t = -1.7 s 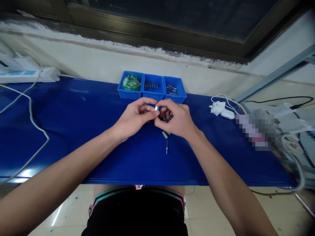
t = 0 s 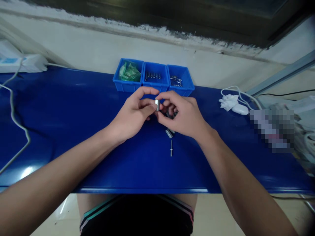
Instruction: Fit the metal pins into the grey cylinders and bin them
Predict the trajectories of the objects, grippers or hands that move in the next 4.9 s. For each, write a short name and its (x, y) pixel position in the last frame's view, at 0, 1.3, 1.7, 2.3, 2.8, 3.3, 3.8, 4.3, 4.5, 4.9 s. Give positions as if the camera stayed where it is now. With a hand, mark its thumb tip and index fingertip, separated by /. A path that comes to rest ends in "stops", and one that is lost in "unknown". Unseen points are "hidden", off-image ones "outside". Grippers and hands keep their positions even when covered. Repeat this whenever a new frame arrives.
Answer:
right hand: (159, 114)/(154, 103) (148, 79)/(153, 81) (152, 81)/(153, 81) (151, 79)/(154, 82) (153, 78)/(153, 83) (156, 56)/(153, 54) (147, 202)/(138, 189) (147, 187)/(140, 178) (144, 207)/(133, 199) (172, 152)/(168, 148)

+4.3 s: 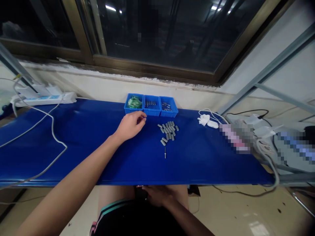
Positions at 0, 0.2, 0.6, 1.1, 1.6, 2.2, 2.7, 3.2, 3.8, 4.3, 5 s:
thin metal pin tool: (165, 153) (165, 153) (167, 151) (169, 150) (173, 129) (178, 103) (176, 112) hidden hidden hidden hidden
grey cylinder: (163, 142) (163, 142) (163, 143) hidden hidden (152, 136) (153, 135) (152, 130) (151, 130) (154, 120) hidden
grey cylinder: (165, 140) (165, 140) (165, 140) (165, 140) (165, 140) (165, 140) (154, 134) (151, 131) (147, 128) (147, 129) hidden
left hand: (145, 119)/(146, 118) (147, 121)/(148, 120) (159, 143)/(168, 141) (157, 138)/(159, 140) (157, 135)/(157, 130) (148, 129)/(149, 119) (153, 133)/(155, 126) (151, 132)/(153, 132) (146, 131)/(149, 127) (149, 132)/(148, 128) (148, 131)/(148, 130)
right hand: (148, 199)/(141, 191) (147, 210)/(137, 204) (166, 155)/(163, 153) (175, 155)/(168, 147) (185, 159)/(165, 148) (178, 102)/(181, 100) (179, 103)/(182, 112) (155, 127)/(153, 121) (150, 135)/(151, 131) (153, 122)/(153, 121) (150, 109)/(153, 108)

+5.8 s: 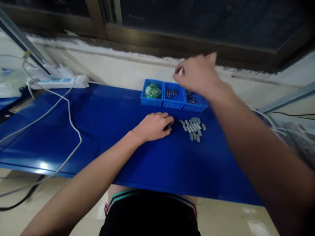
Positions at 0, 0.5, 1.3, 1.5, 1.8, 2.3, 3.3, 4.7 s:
left hand: (170, 128)/(170, 125) (169, 128)/(169, 126) (168, 128)/(169, 125) (168, 128)/(169, 125) (168, 127)/(169, 125) (171, 130)/(172, 127) (171, 130)/(173, 127) (170, 107)/(167, 110)

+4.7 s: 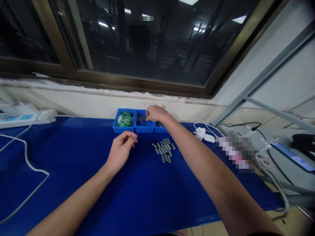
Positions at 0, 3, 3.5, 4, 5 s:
grey cylinder: hidden (150, 148) (154, 145) (157, 143) hidden
right hand: (147, 120)/(147, 118) (155, 141)/(148, 138) (155, 140)/(153, 137) (159, 145)/(156, 142) (152, 120)/(148, 120)

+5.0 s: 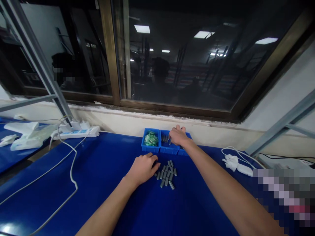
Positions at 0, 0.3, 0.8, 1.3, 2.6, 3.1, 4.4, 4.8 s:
grey cylinder: hidden hidden hidden (159, 152) (170, 142) (171, 139) hidden hidden
left hand: (159, 162)/(157, 162) (160, 164)/(157, 162) (160, 165)/(159, 163) (161, 154)/(158, 150) (162, 152)/(160, 160) (161, 154)/(159, 160) (152, 169)/(150, 169) (148, 175)/(153, 169)
right hand: (176, 141)/(172, 140) (172, 144)/(172, 140) (172, 142)/(171, 141) (168, 139)/(164, 137) (170, 147)/(169, 142) (172, 144)/(172, 139) (164, 176)/(161, 165) (158, 178)/(159, 172)

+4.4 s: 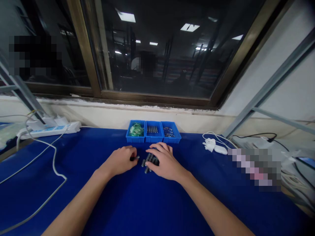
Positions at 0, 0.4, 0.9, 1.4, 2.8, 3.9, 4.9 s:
grey cylinder: (137, 158) (137, 160) (140, 162) (141, 162) (140, 162) (140, 160) (143, 154)
grey cylinder: (143, 163) (144, 162) (143, 162) (143, 163) (143, 162) (142, 160) (147, 153)
grey cylinder: hidden hidden (146, 163) (146, 164) (152, 126) hidden hidden
left hand: (136, 159)/(135, 159) (132, 164)/(137, 159) (139, 167)/(142, 160) (142, 166)/(143, 163) (141, 143)/(142, 143) (142, 168)/(144, 159) (148, 155)/(148, 150)
right hand: (147, 164)/(145, 153) (142, 166)/(143, 161) (155, 161)/(147, 164) (154, 163)/(145, 167) (152, 128)/(150, 126) (153, 125)/(151, 128) (145, 150)/(147, 156)

